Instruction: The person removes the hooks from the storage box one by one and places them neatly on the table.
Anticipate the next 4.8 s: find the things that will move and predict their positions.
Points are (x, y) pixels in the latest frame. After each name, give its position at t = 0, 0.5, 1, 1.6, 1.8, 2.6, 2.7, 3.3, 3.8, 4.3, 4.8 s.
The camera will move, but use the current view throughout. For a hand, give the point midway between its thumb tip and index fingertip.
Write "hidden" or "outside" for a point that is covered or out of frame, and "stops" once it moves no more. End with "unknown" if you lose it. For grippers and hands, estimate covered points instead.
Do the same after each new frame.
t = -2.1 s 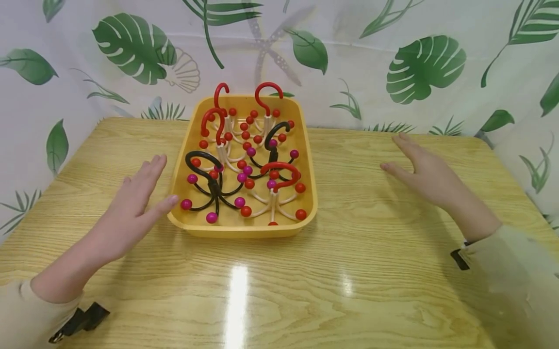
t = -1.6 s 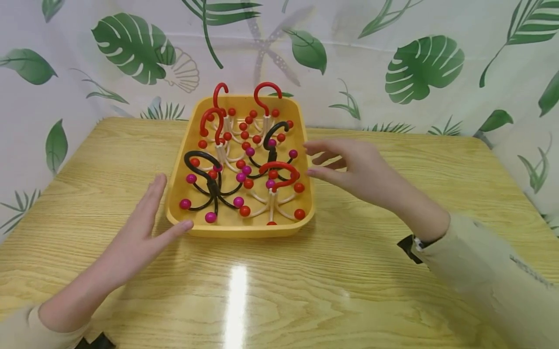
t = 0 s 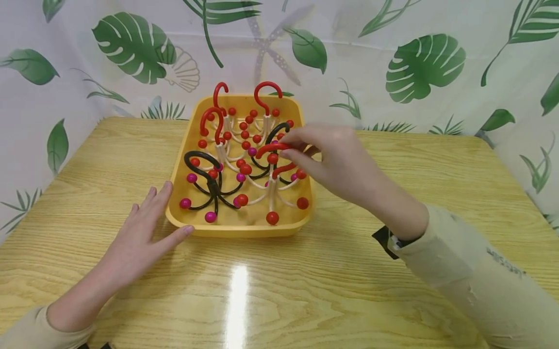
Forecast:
red and white multi-prong hook: (273, 182) (316, 161) (351, 130) (338, 126) (335, 127) stops
black hook with magenta balls: (272, 154) (272, 154) (272, 154) (272, 154) (272, 154) (272, 154) (272, 154) (272, 154) (274, 156) (277, 152) (288, 143)
right hand: (290, 156) (340, 112) (368, 96) (351, 102) (348, 103) (344, 103) (343, 99) (289, 129) (287, 134) (287, 127) (300, 107)

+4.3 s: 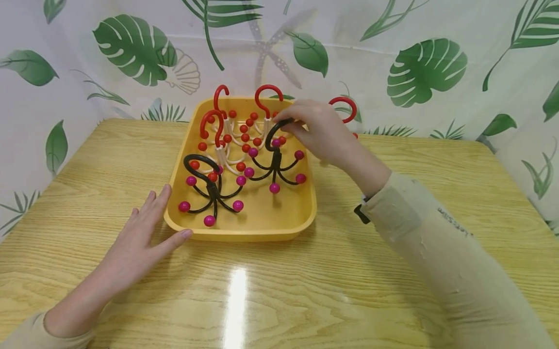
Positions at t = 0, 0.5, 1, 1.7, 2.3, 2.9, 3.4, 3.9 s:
black hook with magenta balls: (277, 156) (288, 147) (327, 140) (384, 137) (402, 136) (390, 136) (385, 138) (384, 137)
right hand: (287, 131) (300, 111) (343, 99) (405, 97) (417, 102) (405, 106) (398, 108) (397, 110)

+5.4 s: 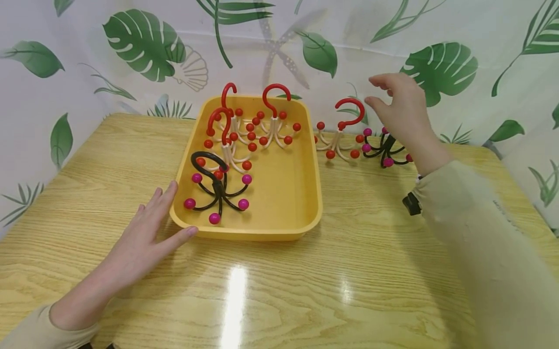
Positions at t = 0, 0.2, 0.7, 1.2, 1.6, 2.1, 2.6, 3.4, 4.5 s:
red and white multi-prong hook: (275, 123) (275, 123) (275, 123) (275, 123) (277, 126) (276, 123) (297, 119) (357, 152) (348, 170)
right hand: (369, 96) (346, 93) (308, 95) (292, 98) (290, 102) (291, 96) (314, 86) (378, 117) (363, 141)

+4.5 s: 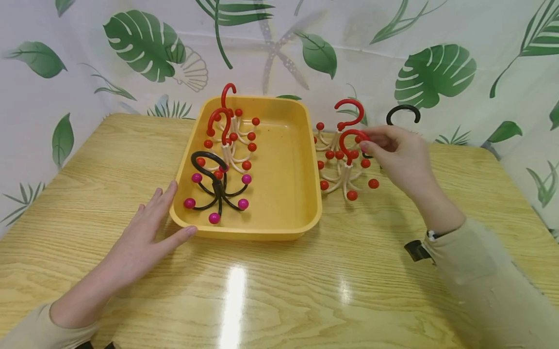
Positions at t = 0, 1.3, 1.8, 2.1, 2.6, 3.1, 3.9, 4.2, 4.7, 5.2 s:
black hook with magenta balls: (218, 187) (218, 187) (218, 187) (218, 187) (218, 187) (218, 187) (218, 187) (220, 181) (245, 171) (289, 171)
right hand: (362, 142) (363, 145) (362, 141) (342, 138) (269, 149) (228, 161) (231, 163) (236, 158) (268, 144) (317, 141)

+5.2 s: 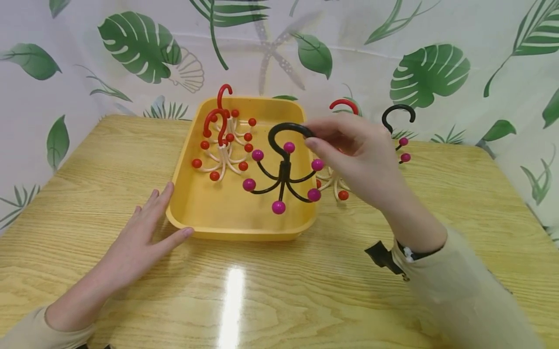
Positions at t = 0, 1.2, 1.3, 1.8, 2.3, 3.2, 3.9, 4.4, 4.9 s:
black hook with magenta balls: (285, 171) (404, 164) (410, 163) (411, 168) (401, 171) (396, 172) stops
right hand: (312, 141) (441, 129) (446, 130) (440, 141) (427, 148) (423, 152) (425, 153) (425, 154) (421, 145)

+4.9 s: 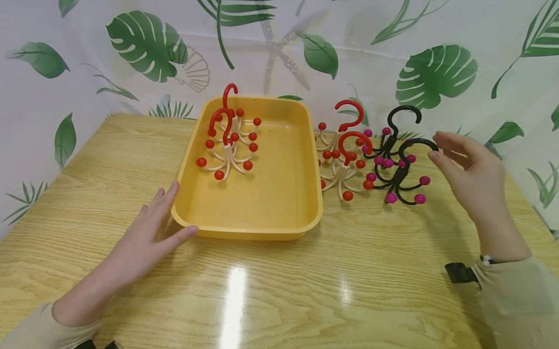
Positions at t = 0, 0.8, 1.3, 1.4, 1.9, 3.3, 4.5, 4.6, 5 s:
red and white multi-prong hook: (228, 151) (228, 151) (228, 151) (228, 151) (228, 151) (229, 164) (299, 165) (310, 167) (345, 173)
right hand: (427, 146) (346, 119) (294, 111) (285, 110) (250, 109) (236, 133) (325, 121) (340, 124) (376, 136)

